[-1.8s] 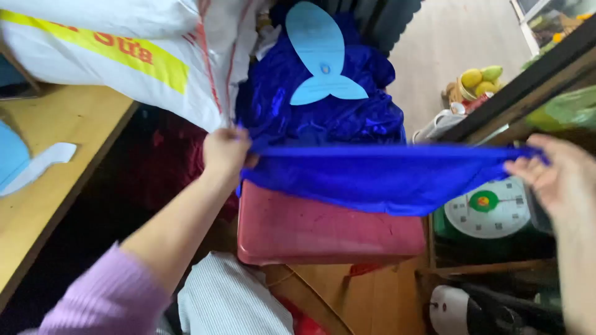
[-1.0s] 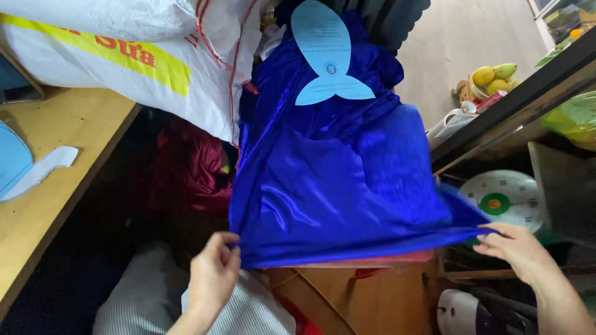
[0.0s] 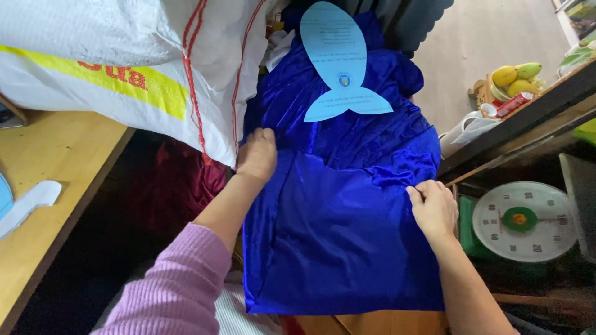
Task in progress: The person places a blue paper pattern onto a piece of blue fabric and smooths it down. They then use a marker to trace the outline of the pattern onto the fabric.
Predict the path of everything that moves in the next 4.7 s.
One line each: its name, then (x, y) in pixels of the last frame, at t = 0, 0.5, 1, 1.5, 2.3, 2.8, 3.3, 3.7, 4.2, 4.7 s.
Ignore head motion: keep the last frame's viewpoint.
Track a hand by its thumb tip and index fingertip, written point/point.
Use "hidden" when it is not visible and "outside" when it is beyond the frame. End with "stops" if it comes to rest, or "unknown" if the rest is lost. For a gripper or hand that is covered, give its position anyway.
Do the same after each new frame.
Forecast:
shiny royal blue fabric: (343, 186) (341, 183) (343, 179) (344, 179) (340, 182) (328, 187) (314, 186) (316, 187) (318, 186) (312, 189)
left hand: (271, 144)/(267, 140) (251, 122)/(254, 130) (278, 149)/(279, 137) (301, 148)/(294, 150) (257, 278)/(240, 287) (262, 316)/(248, 306) (257, 307)/(246, 310) (259, 308)/(248, 312) (266, 318)/(257, 291) (256, 308)/(250, 287)
right hand: (409, 190)/(417, 194) (416, 190)/(423, 198) (421, 191)/(429, 200) (424, 193)/(432, 200) (433, 189)/(440, 194) (327, 165)/(326, 160) (313, 154)/(309, 150) (304, 172)/(307, 172) (320, 176)/(316, 164) (320, 129)/(312, 127)

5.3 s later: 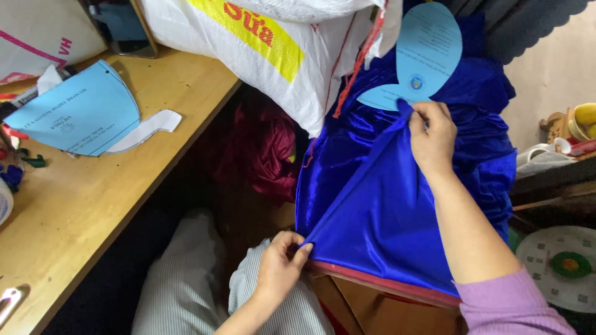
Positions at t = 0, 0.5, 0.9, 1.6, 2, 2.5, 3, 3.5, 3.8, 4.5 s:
shiny royal blue fabric: (402, 172) (408, 180) (413, 182) (419, 178) (455, 156) (406, 184) (414, 184) (414, 174) stops
left hand: (309, 246)/(304, 249) (301, 240)/(294, 247) (295, 242)/(289, 244) (303, 197)/(300, 190) (306, 160)/(312, 157) (299, 272)/(300, 265) (361, 153)/(359, 141) (365, 132)/(361, 128) (355, 129)/(359, 124) (326, 90)/(310, 75)
right hand: (416, 116)/(412, 111) (449, 183)/(453, 170) (475, 321)/(489, 297) (574, 258)/(562, 233) unknown

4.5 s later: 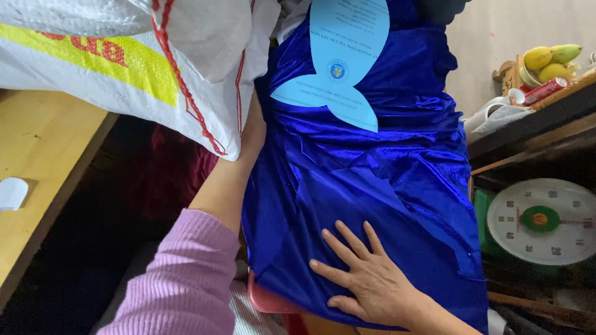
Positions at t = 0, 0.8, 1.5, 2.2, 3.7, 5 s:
shiny royal blue fabric: (363, 172) (359, 182) (356, 192) (356, 174) (361, 171) (346, 174)
light blue fish-shaped paper pattern: (343, 52) (343, 52) (343, 52) (343, 52) (343, 52) (321, 62)
left hand: (251, 92)/(227, 78) (275, 278)/(258, 273) (316, 302)/(313, 286) (342, 271)/(327, 227) (271, 191)/(261, 187) (264, 292)/(236, 267)
right hand: (326, 304)/(310, 265) (331, 309)/(314, 262) (324, 327)/(314, 274) (355, 173)/(361, 175) (359, 263)/(361, 226) (327, 104)/(332, 113)

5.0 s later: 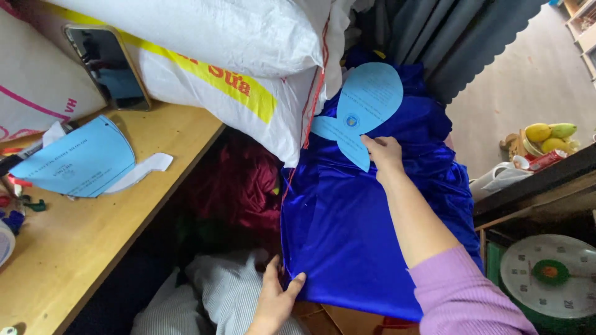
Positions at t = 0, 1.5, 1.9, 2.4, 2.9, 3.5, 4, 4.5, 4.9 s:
shiny royal blue fabric: (372, 191) (388, 188) (384, 173) (381, 171) (375, 174) stops
light blue fish-shaped paper pattern: (361, 108) (352, 247) (353, 228) stops
left hand: (301, 274)/(277, 256) (303, 234)/(304, 232) (330, 168)/(340, 164) (356, 192)/(365, 182) (381, 220)/(378, 193) (337, 150)/(333, 143) (330, 201)/(331, 197) (338, 273)/(346, 247) (294, 268)/(290, 268)
right hand: (362, 136)/(365, 144) (381, 287)/(376, 273) (384, 180)/(379, 171) (376, 151)/(379, 137) (369, 133)/(370, 119) (394, 160)/(396, 151) (404, 181)/(401, 173) (395, 256)/(394, 228) (396, 262)/(394, 236)

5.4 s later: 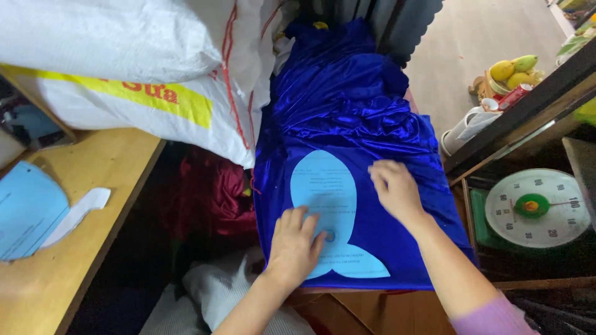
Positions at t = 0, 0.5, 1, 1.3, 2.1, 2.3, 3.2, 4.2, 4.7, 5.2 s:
left hand: (323, 233)/(317, 217) (348, 221)/(341, 189) (305, 154)/(307, 148) (299, 149)/(308, 135) (320, 199)/(306, 176) (311, 196)/(291, 181) (338, 315)/(330, 275) (274, 275)/(269, 266) (309, 271)/(310, 254) (310, 268)/(317, 248)
right hand: (376, 174)/(368, 173) (352, 127)/(354, 123) (327, 171)/(326, 164) (324, 171)/(329, 156) (330, 172)/(336, 157) (332, 173)/(336, 158) (338, 173)/(339, 156) (377, 264)/(378, 254) (380, 265)/(379, 263) (383, 262)/(381, 251)

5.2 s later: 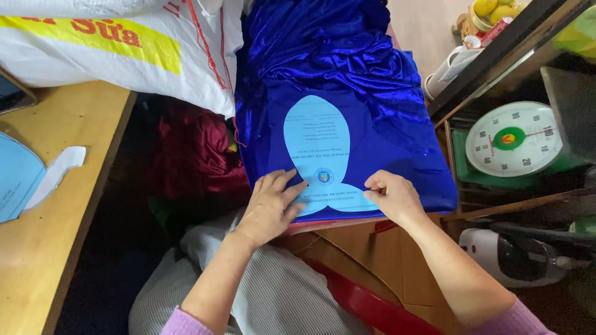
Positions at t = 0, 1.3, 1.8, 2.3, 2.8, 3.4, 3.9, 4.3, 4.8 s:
left hand: (302, 206)/(306, 187) (301, 217)/(303, 206) (302, 224)/(304, 204) (287, 246)/(296, 217) (323, 220)/(312, 191) (339, 185)/(330, 144) (331, 198)/(319, 161) (313, 243)/(292, 206) (239, 284)/(232, 260)
right hand: (370, 194)/(368, 185) (365, 196)/(363, 188) (328, 174)/(326, 149) (322, 177)/(321, 151) (329, 171)/(326, 149) (307, 118)/(302, 95) (304, 117)/(304, 91) (302, 119)/(302, 93) (307, 132)/(309, 102)

